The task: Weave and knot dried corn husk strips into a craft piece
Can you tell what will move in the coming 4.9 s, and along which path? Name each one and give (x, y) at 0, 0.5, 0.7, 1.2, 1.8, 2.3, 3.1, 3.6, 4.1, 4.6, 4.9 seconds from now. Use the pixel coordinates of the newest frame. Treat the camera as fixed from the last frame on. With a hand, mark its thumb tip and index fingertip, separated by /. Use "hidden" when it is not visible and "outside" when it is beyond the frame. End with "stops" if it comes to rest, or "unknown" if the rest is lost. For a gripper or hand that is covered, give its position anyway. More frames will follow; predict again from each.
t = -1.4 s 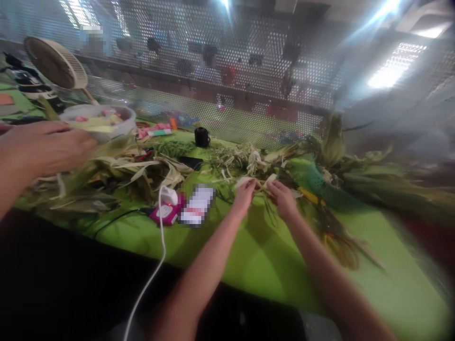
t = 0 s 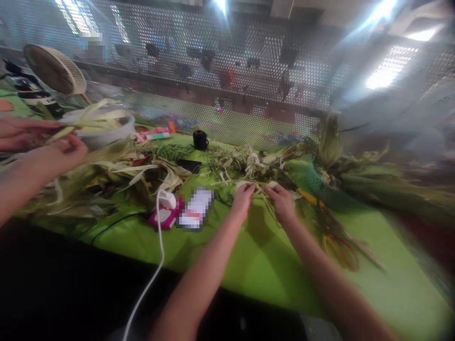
knotted corn husk piece: (258, 187) (258, 187) (261, 188) (264, 190) (263, 188) (253, 186) (262, 192) (260, 198) stops
pale corn husk strip bunch: hidden hidden hidden hidden hidden hidden (298, 171) (296, 175) (283, 175) stops
left hand: (258, 185)/(257, 187) (258, 185)/(258, 188) (263, 187)/(261, 191) (266, 190)/(263, 194) (260, 189)/(258, 190) (249, 184)/(248, 185) (255, 192)/(255, 194) (279, 188)/(281, 188) (278, 192)/(272, 193) (276, 194)/(272, 193) (275, 195)/(273, 195)
right hand: (265, 188)/(266, 191) (266, 189)/(265, 194) (266, 190)/(267, 194) (268, 191)/(271, 195) (276, 187)/(275, 188) (272, 195)/(269, 192) (299, 172)/(305, 172) (301, 172)/(304, 169) (279, 191)/(279, 191) (276, 193)/(278, 195) (278, 194)/(279, 196)

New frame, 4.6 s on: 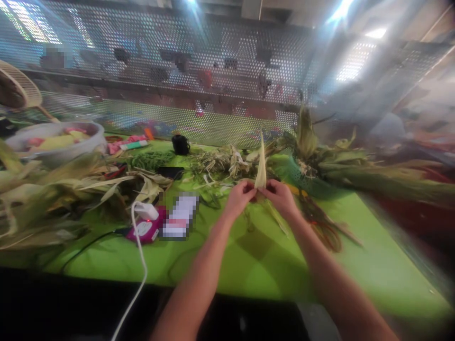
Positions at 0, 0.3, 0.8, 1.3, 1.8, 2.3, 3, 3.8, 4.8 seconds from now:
pale corn husk strip bunch: (261, 171) (264, 171) (262, 172) (234, 164) (136, 167) (267, 173) (265, 171) (146, 173) (251, 170)
left hand: (259, 190)/(255, 190) (257, 191)/(256, 191) (259, 189)/(259, 189) (192, 162)/(192, 167) (160, 168)/(154, 174) (263, 191)/(261, 189) (259, 189)/(257, 191) (174, 165)/(174, 173) (255, 181)/(254, 189)
right hand: (258, 190)/(261, 191) (261, 190)/(262, 192) (262, 186)/(263, 188) (274, 182)/(276, 183) (279, 178)/(284, 182) (261, 188)/(262, 187) (262, 188)/(262, 189) (283, 178)/(285, 181) (274, 189)/(277, 188)

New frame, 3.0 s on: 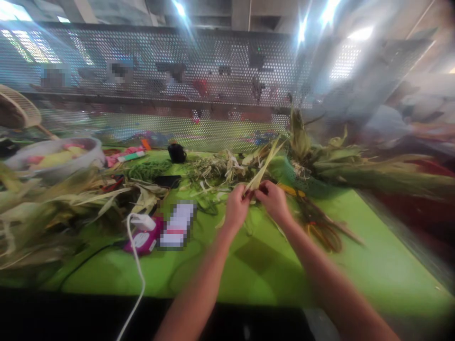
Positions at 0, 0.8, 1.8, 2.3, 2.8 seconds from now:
pale corn husk strip bunch: (259, 174) (140, 184) (245, 175) (245, 175) (257, 175)
left hand: (254, 192)/(252, 195) (168, 175)/(168, 182) (249, 185)/(249, 193) (252, 186)/(256, 194) (257, 190)/(257, 201)
right hand: (257, 192)/(257, 193) (278, 180)/(281, 183) (270, 192)/(273, 191) (281, 196)/(285, 198) (256, 186)/(256, 186)

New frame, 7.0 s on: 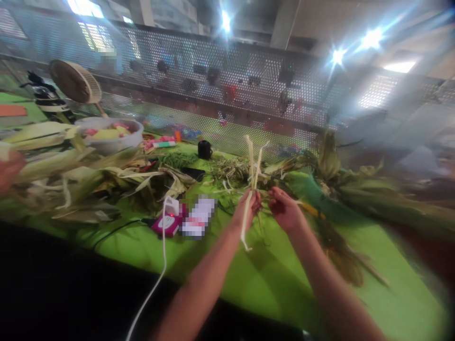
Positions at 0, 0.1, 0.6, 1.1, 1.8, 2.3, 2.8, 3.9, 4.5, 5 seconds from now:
pale corn husk strip bunch: (253, 181) (252, 181) (261, 182) (261, 187) (271, 192) (282, 199) (287, 207) (280, 185) (309, 191) (299, 193)
left hand: (259, 192)/(257, 196) (258, 191)/(257, 197) (262, 195)/(261, 199) (265, 197)/(264, 200) (268, 205)/(264, 210) (271, 218)/(270, 220) (273, 215)/(274, 222) (285, 192)/(285, 199) (310, 208)/(309, 210) (305, 205)/(301, 207)
right hand: (274, 193)/(274, 189) (276, 193)/(274, 190) (279, 182)/(277, 180) (262, 187)/(267, 190) (263, 209)/(263, 203) (269, 206)/(272, 206) (300, 201)/(295, 192) (296, 233)/(290, 223) (309, 198)/(304, 200) (298, 196)/(296, 194)

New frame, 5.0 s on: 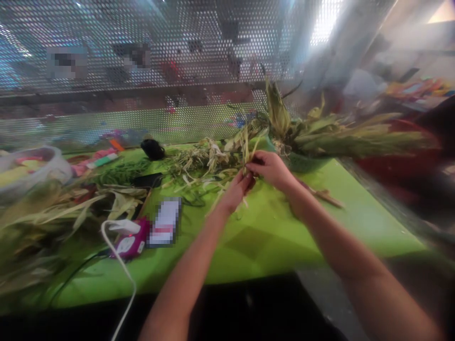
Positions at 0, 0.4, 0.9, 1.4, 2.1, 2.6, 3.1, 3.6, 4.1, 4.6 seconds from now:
pale corn husk strip bunch: (247, 163) (241, 166) (238, 163) (209, 163) (223, 160) (222, 162) (208, 159) (217, 156) (221, 155) (222, 156)
yellow-handled scissors: (301, 199) (301, 199) (301, 199) (301, 199) (301, 199) (301, 199) (301, 199) (301, 197) (287, 200) (271, 204)
small green twine roll: hidden hidden hidden (245, 182) (247, 168) (241, 182) (235, 194) stops
left hand: (254, 173)/(255, 174) (245, 179)/(250, 187) (237, 173)/(239, 180) (212, 165)/(214, 175) (224, 169)/(233, 175) (225, 171)/(230, 176) (214, 167)/(219, 172) (221, 163)/(226, 168) (224, 160)/(228, 165) (226, 159)/(230, 166)
right hand: (245, 167)/(245, 165) (237, 177)/(234, 175) (231, 166)/(235, 169) (246, 187)/(245, 181) (246, 173)/(248, 164) (262, 177)/(257, 168) (241, 187)/(239, 183) (304, 206)/(302, 195) unknown

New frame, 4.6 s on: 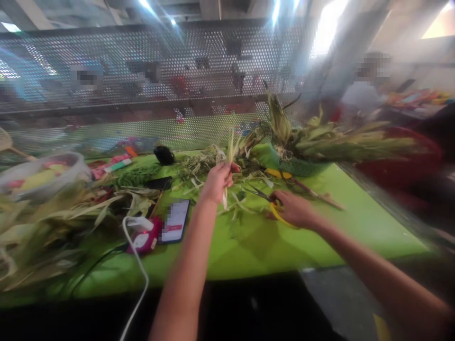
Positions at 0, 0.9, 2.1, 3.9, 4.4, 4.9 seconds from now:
pale corn husk strip bunch: (230, 160) (230, 164) (212, 154) (229, 168) (239, 181) (240, 175)
yellow-handled scissors: (274, 204) (284, 205) stops
left hand: (233, 162)/(236, 168) (235, 168)/(237, 174) (216, 163)/(222, 167) (231, 175)/(237, 177) (243, 190)/(242, 194) (239, 180)/(237, 189)
right hand: (268, 213)/(271, 200) (258, 184)/(252, 178) (214, 226)/(206, 224) (251, 178)/(248, 179) (248, 177)/(247, 181) (245, 184)/(247, 184)

